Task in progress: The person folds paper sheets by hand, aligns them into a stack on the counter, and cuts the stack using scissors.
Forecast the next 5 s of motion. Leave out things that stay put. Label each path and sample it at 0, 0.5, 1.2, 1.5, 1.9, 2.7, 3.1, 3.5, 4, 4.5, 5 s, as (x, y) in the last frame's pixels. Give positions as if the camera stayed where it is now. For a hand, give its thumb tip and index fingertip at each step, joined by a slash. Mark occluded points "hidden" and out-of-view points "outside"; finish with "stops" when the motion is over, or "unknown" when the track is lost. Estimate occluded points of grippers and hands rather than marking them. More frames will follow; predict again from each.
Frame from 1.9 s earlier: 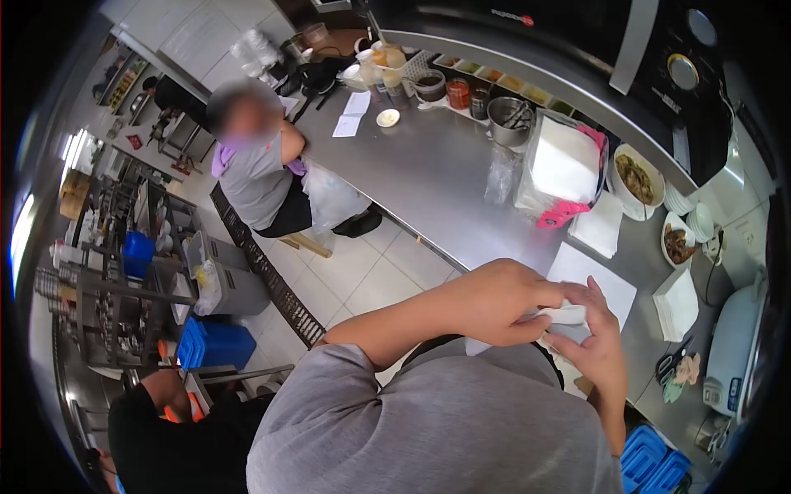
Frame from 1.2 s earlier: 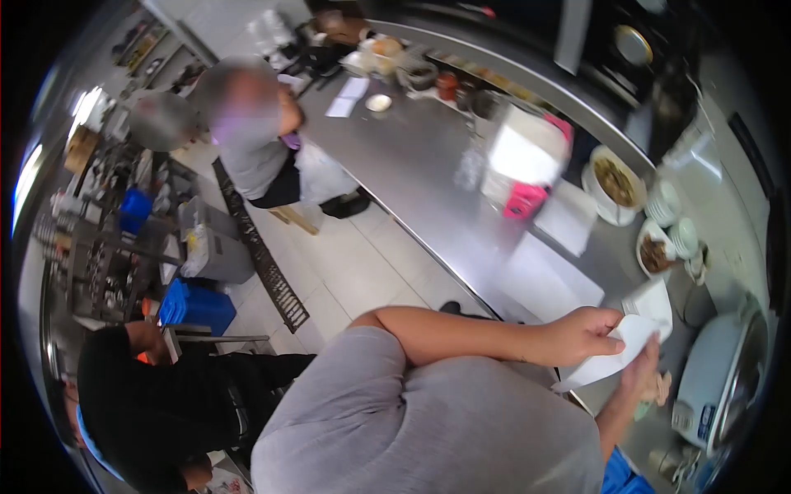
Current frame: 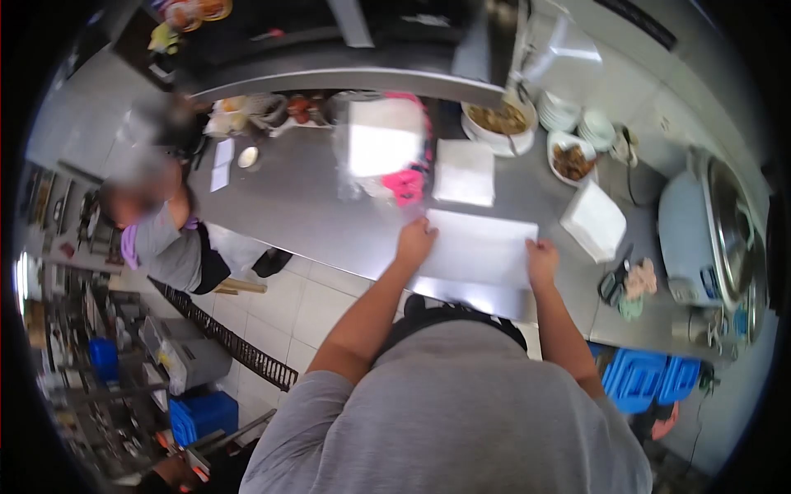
left hand: (437, 231)/(425, 230) (309, 231)/(286, 232) (416, 256)/(409, 242) (471, 252)/(468, 225) (470, 252)/(466, 222) (508, 273)/(512, 233) (464, 251)/(450, 216) (463, 251)/(450, 215) unknown
right hand: (528, 242)/(534, 248) (535, 244)/(546, 232) (474, 270)/(478, 239) (479, 257)/(489, 228) (497, 248)/(516, 220) (484, 259)/(488, 226) (483, 257)/(489, 225) (459, 259)/(471, 224) (495, 261)/(509, 230) (465, 247)/(482, 213) (496, 255)/(508, 226)

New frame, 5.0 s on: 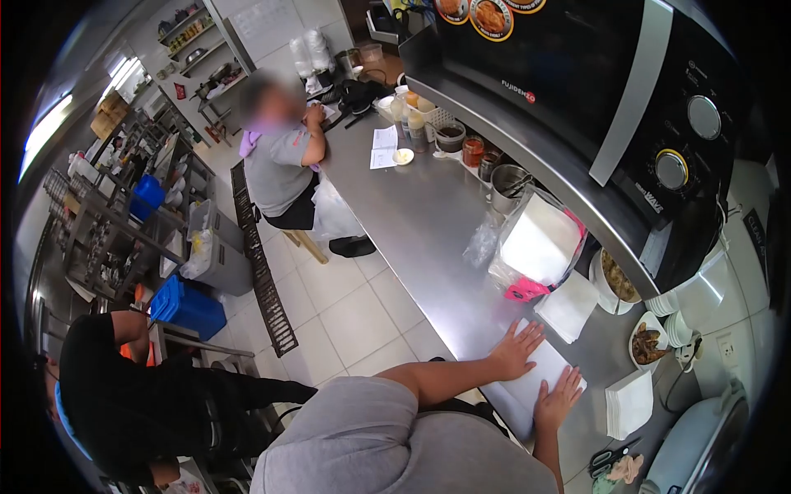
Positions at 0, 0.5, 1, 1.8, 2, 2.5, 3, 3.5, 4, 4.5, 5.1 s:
white paper napkin: (632, 403) (632, 403) (632, 403) (635, 401) (635, 400) (595, 359) (572, 368) (564, 371) (563, 364) (561, 364) (554, 386)
left hand: (535, 368)/(543, 335) (547, 392)/(561, 358) unknown
right hand: (546, 384)/(571, 368) (545, 383)/(570, 368) (583, 391)/(611, 375) (620, 415)/(624, 410) (624, 414)/(627, 410) (580, 374)/(578, 369) (598, 375)/(591, 376) (568, 367)/(563, 364) (560, 368)/(557, 364) (555, 376)/(552, 374) (584, 392)/(578, 389)

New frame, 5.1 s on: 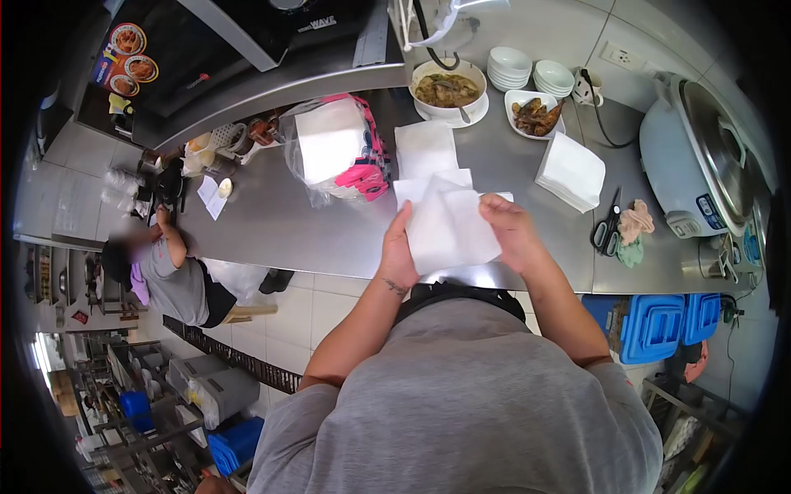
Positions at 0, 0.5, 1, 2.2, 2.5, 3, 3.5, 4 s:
white paper napkin: (450, 227) (479, 232) (458, 232) stops
white paper napkin: (573, 170) (573, 170) (573, 170) (573, 170) (573, 170) (573, 170) (571, 160) (519, 217)
left hand: (405, 200)/(443, 200) (434, 227)/(434, 225) (409, 231)/(402, 232) (440, 229)/(433, 199) (448, 231)/(428, 199) (505, 242)/(497, 208) (555, 226)/(533, 187) (513, 207)/(501, 191)
right hand: (481, 205)/(474, 208) (529, 222)/(521, 224) (509, 225)/(517, 211) (433, 231)/(434, 201) (481, 226)/(498, 195) (570, 191)/(573, 185) (576, 189)/(577, 182) (561, 200)/(551, 198)

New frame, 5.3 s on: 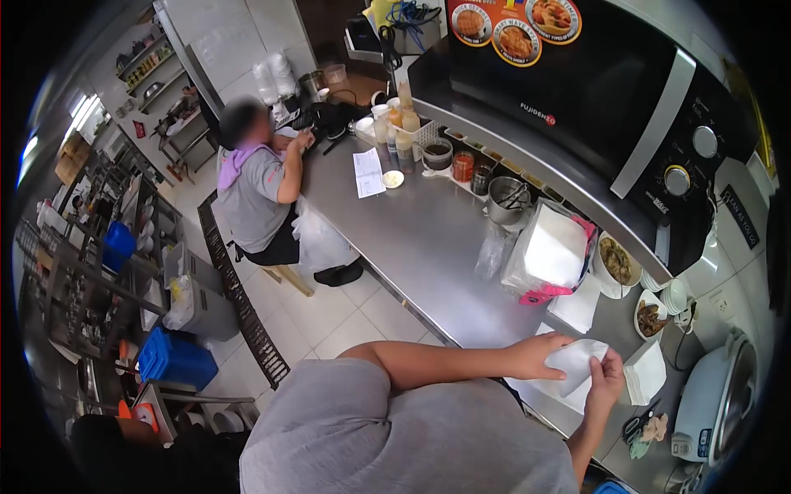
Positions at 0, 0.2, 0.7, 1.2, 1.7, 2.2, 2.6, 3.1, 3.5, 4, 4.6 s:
white paper napkin: (575, 364) (573, 364) (612, 372) (603, 367) (603, 370) (570, 347) (543, 333) (567, 343) (606, 377) (601, 377) (595, 373)
left hand: (560, 378)/(574, 343) (566, 362)/(557, 356) (609, 383)/(602, 382) (602, 368)/(597, 368) (610, 385)/(614, 353) (579, 348)/(579, 341) (546, 324)/(553, 332) (568, 345)/(569, 326) (615, 379)/(607, 359) (606, 380)/(606, 380) (598, 364)/(604, 368)
right hand: (593, 361)/(601, 348) (595, 358)/(607, 346) (608, 389)/(615, 378) (614, 368)/(605, 367) (609, 375)/(605, 376) (569, 355)/(561, 355) (531, 344)/(526, 343) (556, 354)/(550, 352) (606, 385)/(599, 384) (596, 395)/(592, 393) (610, 379)/(606, 373)

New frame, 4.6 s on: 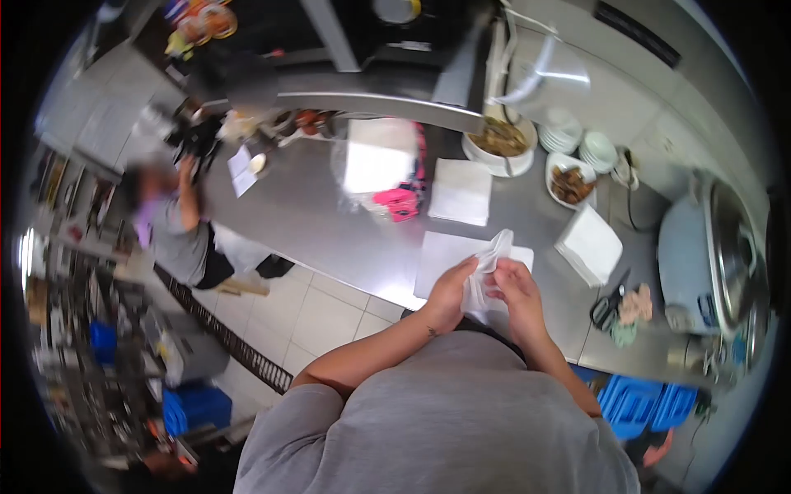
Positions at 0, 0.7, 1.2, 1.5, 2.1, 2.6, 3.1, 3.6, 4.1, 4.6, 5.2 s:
white paper napkin: (487, 269) (461, 256) (423, 251) (425, 257) (455, 277) (421, 277) (414, 270) (389, 265) (402, 286) (406, 274) (401, 256)
left hand: (473, 260)/(493, 261) (449, 258)/(461, 252) (420, 252)/(429, 249) (416, 251)/(424, 253) (427, 250)/(425, 246) (391, 231)/(403, 227) (388, 231)/(393, 226) (365, 215)/(376, 217) (391, 233)/(401, 237) (366, 220)/(378, 225) (385, 229)/(382, 228)
right hand: (498, 274)/(496, 267) (462, 270)/(463, 265) (440, 259)/(439, 257) (449, 257)/(443, 254) (491, 244)/(502, 208) (444, 258)/(450, 248) (426, 238)/(430, 235) (444, 246)/(439, 222) (431, 248)/(433, 216) (435, 236)/(440, 234) (434, 240)/(442, 236)

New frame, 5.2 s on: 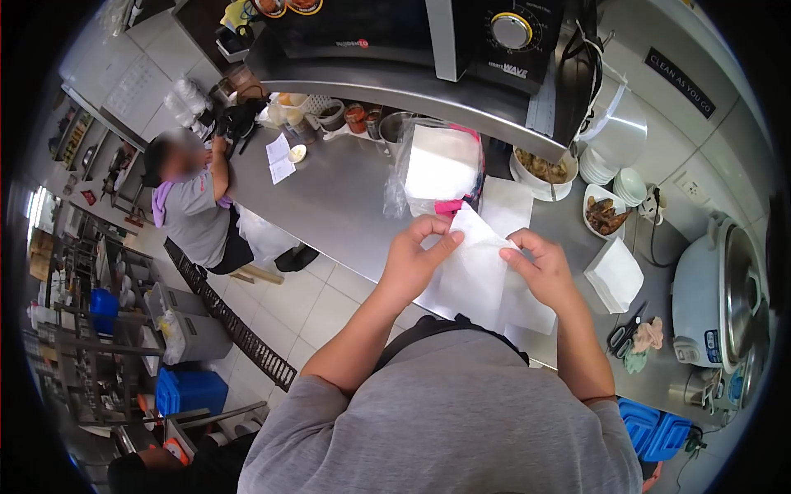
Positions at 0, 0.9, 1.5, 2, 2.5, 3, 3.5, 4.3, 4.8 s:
white paper napkin: (470, 266) (477, 265) (567, 291) (580, 313) (509, 291) stops
left hand: (461, 237)/(456, 236) (423, 239)/(411, 209) (566, 309)/(592, 247) (527, 293)/(527, 288) (471, 271)/(465, 271) (470, 263)/(461, 268) (472, 264)/(462, 267) (483, 270)/(485, 252) (498, 287)/(494, 254)
right hand: (502, 254)/(508, 251) (546, 264)/(547, 251) (587, 290)/(589, 276) (656, 288)/(656, 276) (555, 285)/(556, 289) (554, 290)/(556, 294) (558, 288)/(560, 292) (529, 275)/(536, 259) (530, 295)/(556, 273)

